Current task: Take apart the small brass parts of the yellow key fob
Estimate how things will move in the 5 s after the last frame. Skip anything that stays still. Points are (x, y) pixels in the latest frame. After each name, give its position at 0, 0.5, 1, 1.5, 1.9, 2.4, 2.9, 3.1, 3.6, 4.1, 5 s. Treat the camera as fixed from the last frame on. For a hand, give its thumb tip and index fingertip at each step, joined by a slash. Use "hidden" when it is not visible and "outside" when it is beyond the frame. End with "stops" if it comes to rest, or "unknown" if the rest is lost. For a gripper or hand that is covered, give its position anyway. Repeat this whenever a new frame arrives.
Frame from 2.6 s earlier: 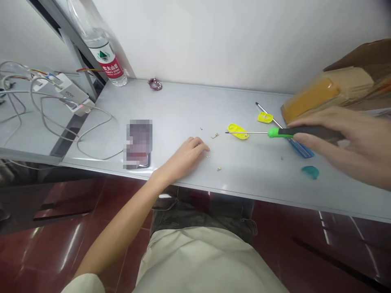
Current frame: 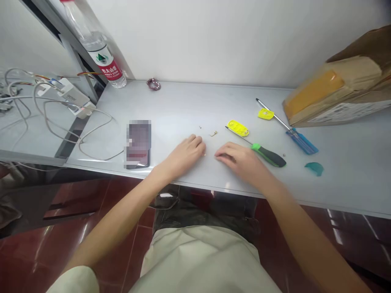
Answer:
tiny metal pin: (205, 155) hidden hidden hidden hidden (206, 157) (209, 157) (210, 157) (213, 157) (209, 158) (210, 161)
left hand: (202, 153)/(201, 154) (208, 158)/(211, 149) (217, 165)/(219, 161) (215, 164)/(217, 162) (212, 160)/(214, 154) (208, 161)/(207, 152) (199, 189)/(209, 180) (197, 192)/(209, 190) (209, 158)/(210, 158) (205, 159)/(206, 161) (208, 162)/(206, 166)

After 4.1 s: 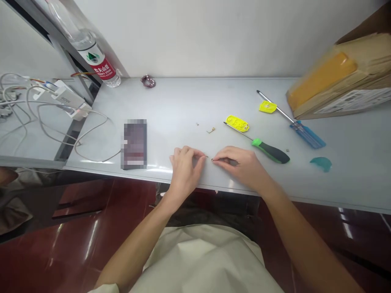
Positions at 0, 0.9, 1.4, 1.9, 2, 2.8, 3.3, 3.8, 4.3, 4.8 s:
left hand: (203, 157)/(204, 160) (205, 160)/(204, 165) (206, 161)/(205, 165) (206, 162)/(204, 166) (205, 162)/(204, 166) (202, 178)/(208, 165) (203, 174)/(205, 165) (208, 167)/(213, 160) (203, 181)/(207, 168) (206, 188)/(206, 168)
right hand: (218, 161)/(215, 164) (216, 162)/(214, 163) (215, 161)/(212, 162) (213, 161)/(211, 163) (211, 161)/(211, 164) (211, 161)/(211, 163) (219, 155)/(218, 157) (260, 148)/(271, 134) (213, 166)/(209, 163) (214, 163)/(210, 164)

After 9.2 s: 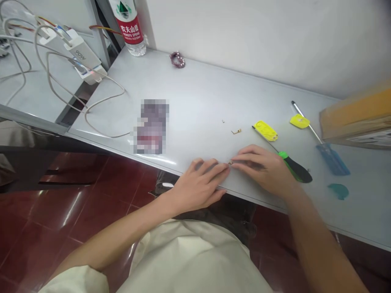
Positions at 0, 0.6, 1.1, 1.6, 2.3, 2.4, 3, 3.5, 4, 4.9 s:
left hand: (225, 190)/(228, 170) (224, 189)/(228, 171) (224, 189)/(229, 171) (225, 189)/(230, 171) (225, 189)/(230, 171) (224, 188)/(230, 170) (225, 186)/(230, 169) (227, 169)/(224, 164) (224, 172)/(226, 165) (222, 167)/(224, 171)

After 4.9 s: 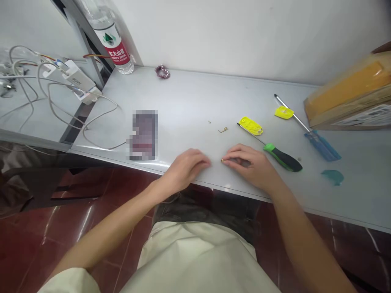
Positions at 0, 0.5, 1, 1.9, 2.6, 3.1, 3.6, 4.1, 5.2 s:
small brass fitting: (222, 160) (223, 161) (239, 159) (222, 156) (219, 158) (221, 153) (220, 159) stops
left hand: (209, 166)/(212, 170) (216, 157)/(221, 163) (233, 156)/(233, 159) (217, 160)/(219, 153) (216, 157)/(217, 152) (207, 151)/(208, 155) (221, 164)/(221, 158) (216, 158)/(219, 157) (194, 184)/(201, 180)
right hand: (225, 162)/(223, 162) (227, 162)/(223, 162) (240, 159)/(240, 158) (224, 159)/(221, 158) (221, 161)/(218, 155) (224, 153)/(220, 153) (220, 159)/(223, 158) (221, 160)/(221, 159) (225, 156)/(222, 150)

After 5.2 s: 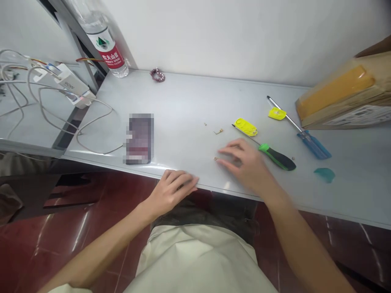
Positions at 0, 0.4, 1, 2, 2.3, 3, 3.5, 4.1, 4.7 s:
left hand: (191, 187)/(199, 182) (190, 188)/(198, 190) (207, 157)/(208, 154) (210, 159)/(214, 159) (206, 157)/(210, 154) (194, 189)/(201, 185) (190, 190)/(200, 189) (208, 160)/(213, 162) (209, 159)/(213, 159)
right hand: (222, 157)/(219, 151) (219, 159)/(218, 160) (218, 160)/(213, 158) (215, 161)/(215, 161) (214, 161)/(214, 161) (218, 159)/(217, 160) (219, 160)/(217, 160) (216, 163)/(216, 163) (216, 162)/(215, 162)

